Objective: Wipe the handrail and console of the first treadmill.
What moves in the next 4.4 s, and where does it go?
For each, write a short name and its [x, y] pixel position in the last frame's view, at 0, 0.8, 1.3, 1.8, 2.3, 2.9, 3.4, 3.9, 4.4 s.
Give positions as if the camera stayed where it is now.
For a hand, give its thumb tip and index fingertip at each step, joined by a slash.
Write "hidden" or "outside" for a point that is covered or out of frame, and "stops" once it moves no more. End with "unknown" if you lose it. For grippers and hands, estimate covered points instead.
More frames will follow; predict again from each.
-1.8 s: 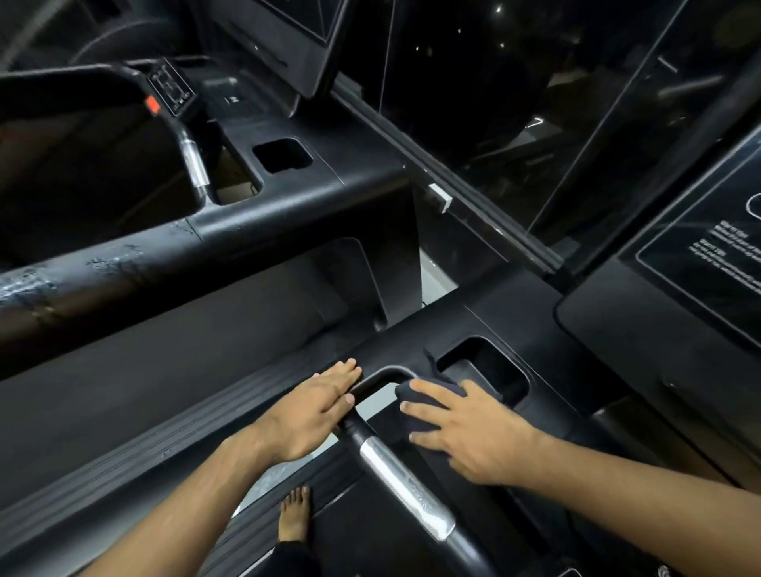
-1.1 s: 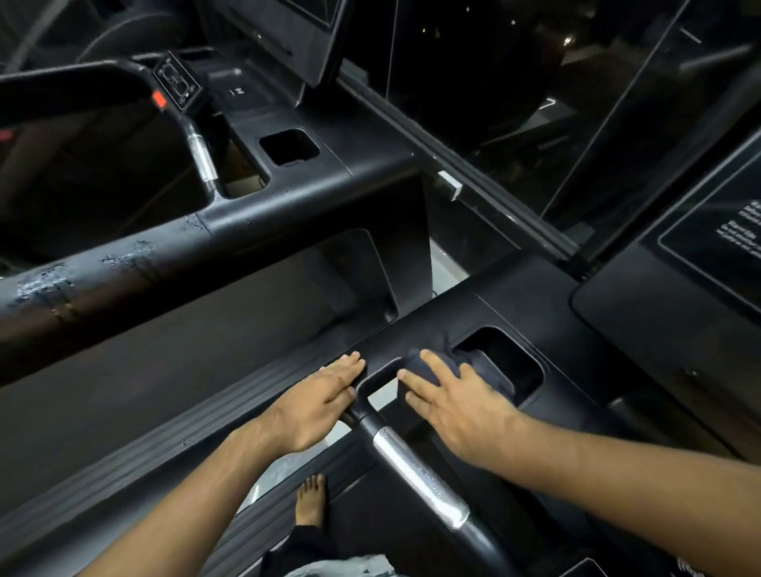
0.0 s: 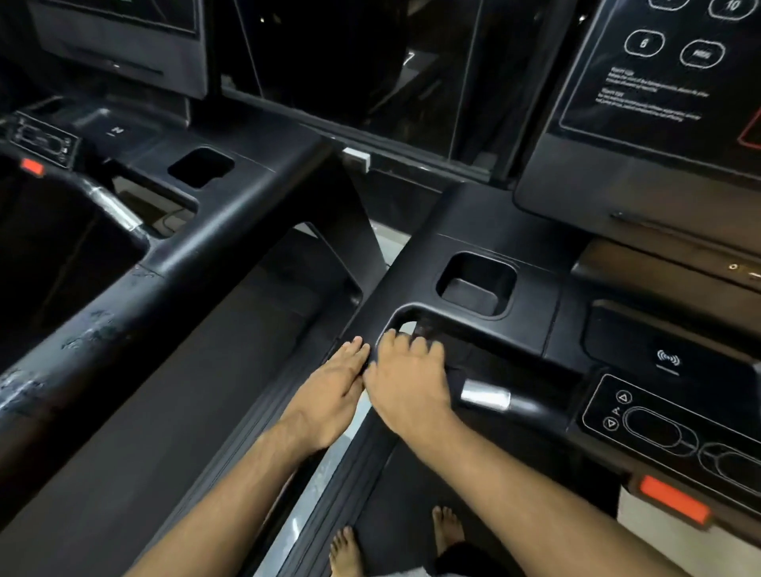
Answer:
dark blue cleaning cloth: [451, 383] [516, 393] [476, 397] [408, 362] [488, 395] [452, 491] [404, 423] [360, 420] [326, 462]
left hand: [363, 372]/[367, 338] [363, 381]/[369, 339] [361, 385]/[366, 341] [359, 384]/[367, 341] [366, 385]/[368, 341] [359, 388]/[367, 343] [347, 391]/[364, 355] [342, 398]/[355, 365] [335, 406]/[347, 375]
right hand: [386, 379]/[408, 352] [504, 442]/[494, 370] [467, 444]/[422, 414] [434, 389]/[394, 357] [476, 380]/[460, 376] [467, 487]/[483, 466] [406, 396]/[459, 405] [343, 454]/[369, 394] [314, 444]/[355, 402]

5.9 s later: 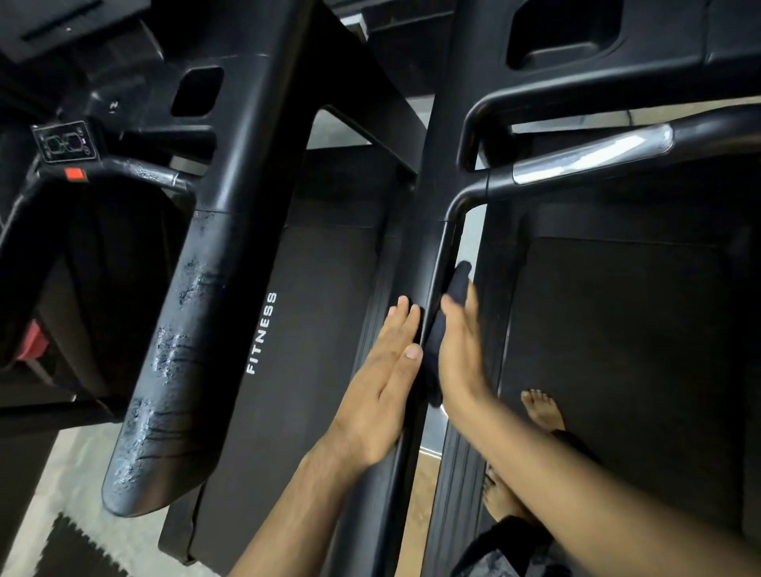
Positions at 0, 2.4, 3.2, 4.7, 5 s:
dark blue cleaning cloth: [442, 327] [400, 574] [421, 503] [446, 356] [454, 311]
left hand: [414, 347]/[413, 310] outside/[369, 531] [401, 512]/[392, 439] [438, 332]/[427, 284] [443, 306]/[431, 258]
right hand: [444, 299]/[465, 273] [391, 555]/[382, 520] [421, 475]/[408, 437] [452, 310]/[439, 297] [456, 289]/[446, 277]

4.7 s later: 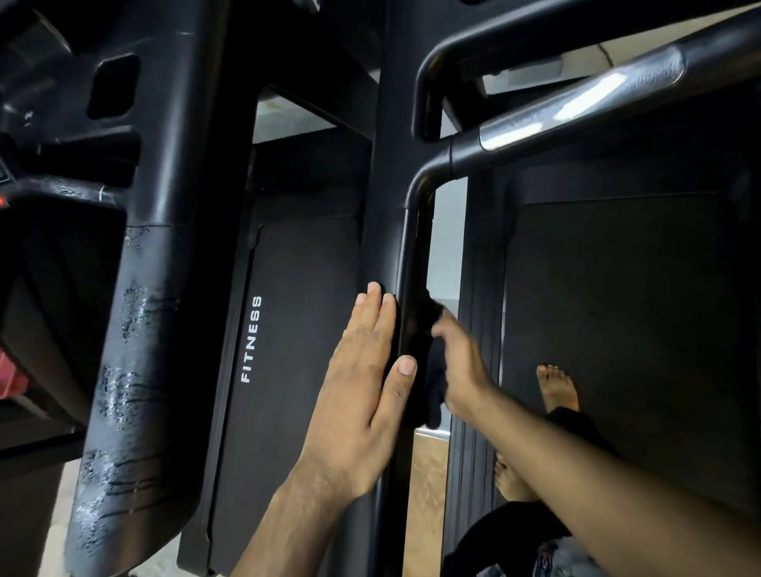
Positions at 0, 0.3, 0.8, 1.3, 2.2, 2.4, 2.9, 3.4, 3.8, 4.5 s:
dark blue cleaning cloth: [429, 363] [432, 311] [429, 302] [162, 569] outside outside [345, 525] [342, 527] [345, 456] [341, 445]
left hand: [406, 351]/[389, 291] [409, 317]/[390, 257] [367, 309]/[349, 258] outside/[235, 559] outside outside outside outside/[297, 569] [321, 575]/[306, 540] [321, 494]/[313, 470]
right hand: [430, 308]/[414, 295] [432, 284]/[419, 272] [420, 299]/[407, 227] [188, 562]/[128, 564] outside outside [302, 568]/[338, 553] [302, 538]/[326, 519] [312, 486]/[339, 473] [318, 459]/[331, 442]

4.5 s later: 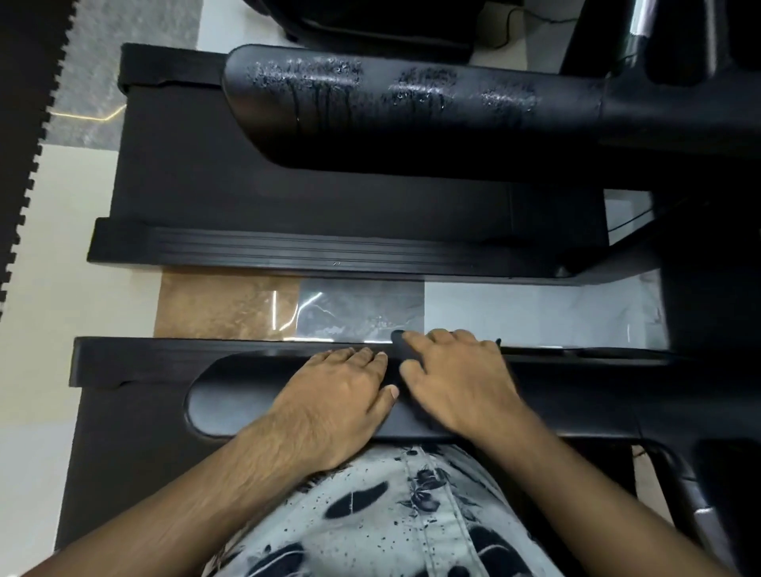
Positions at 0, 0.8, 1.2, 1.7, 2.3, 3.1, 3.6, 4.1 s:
dark blue cleaning cloth: [414, 369] [507, 378] [509, 363] [558, 380] [610, 378] [659, 373] [668, 386] [670, 382]
left hand: [398, 383]/[388, 343] [471, 386]/[449, 348] [504, 384]/[475, 351] [532, 393]/[512, 351] [579, 391]/[553, 349] [652, 394]/[616, 351] [678, 387]/[645, 347] [691, 385]/[658, 348]
right hand: [408, 358]/[401, 344] [494, 344]/[489, 344] [506, 367]/[495, 354] [536, 345]/[521, 341] [587, 345]/[576, 343] [638, 344]/[622, 351] [653, 346]/[633, 348] [675, 350]/[651, 347]

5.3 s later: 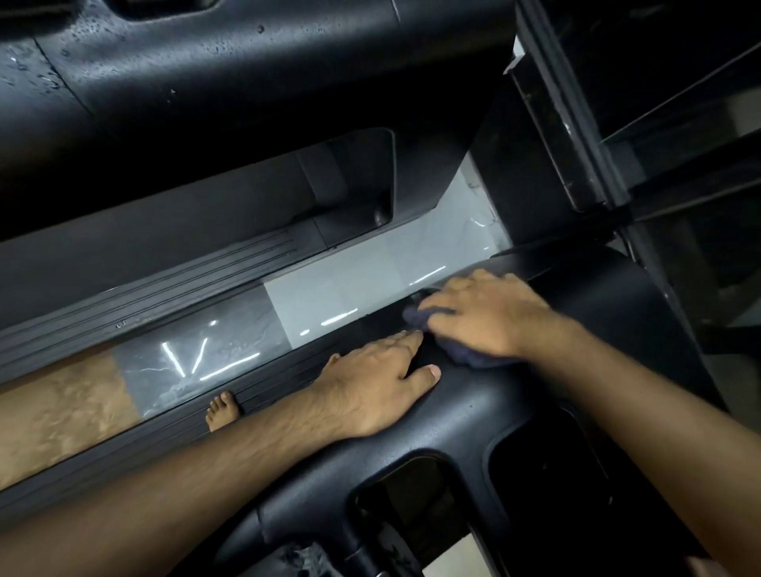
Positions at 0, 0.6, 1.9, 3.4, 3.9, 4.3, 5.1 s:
dark blue cleaning cloth: [454, 340] [512, 307] outside outside outside outside outside
left hand: [445, 365]/[423, 323] [483, 347]/[467, 304] outside outside outside outside outside
right hand: [451, 295]/[451, 288] [504, 266]/[515, 256] outside outside outside outside outside

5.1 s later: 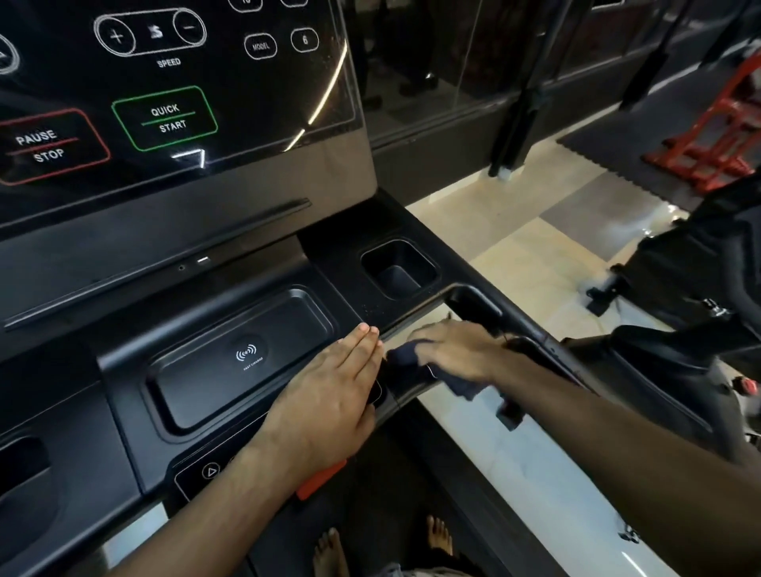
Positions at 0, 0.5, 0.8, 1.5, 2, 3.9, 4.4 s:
dark blue cleaning cloth: [434, 365] [485, 337] [432, 377] [354, 292] [340, 287] hidden [440, 264]
left hand: [373, 405]/[375, 342] [384, 391]/[385, 322] [381, 386]/[386, 322] [329, 303]/[314, 267] [328, 295]/[303, 260] [356, 296]/[342, 259] [356, 289]/[343, 252]
right hand: [419, 358]/[412, 364] [466, 347]/[492, 337] [428, 372]/[455, 356] [348, 307]/[355, 267] [330, 277]/[321, 244] unknown

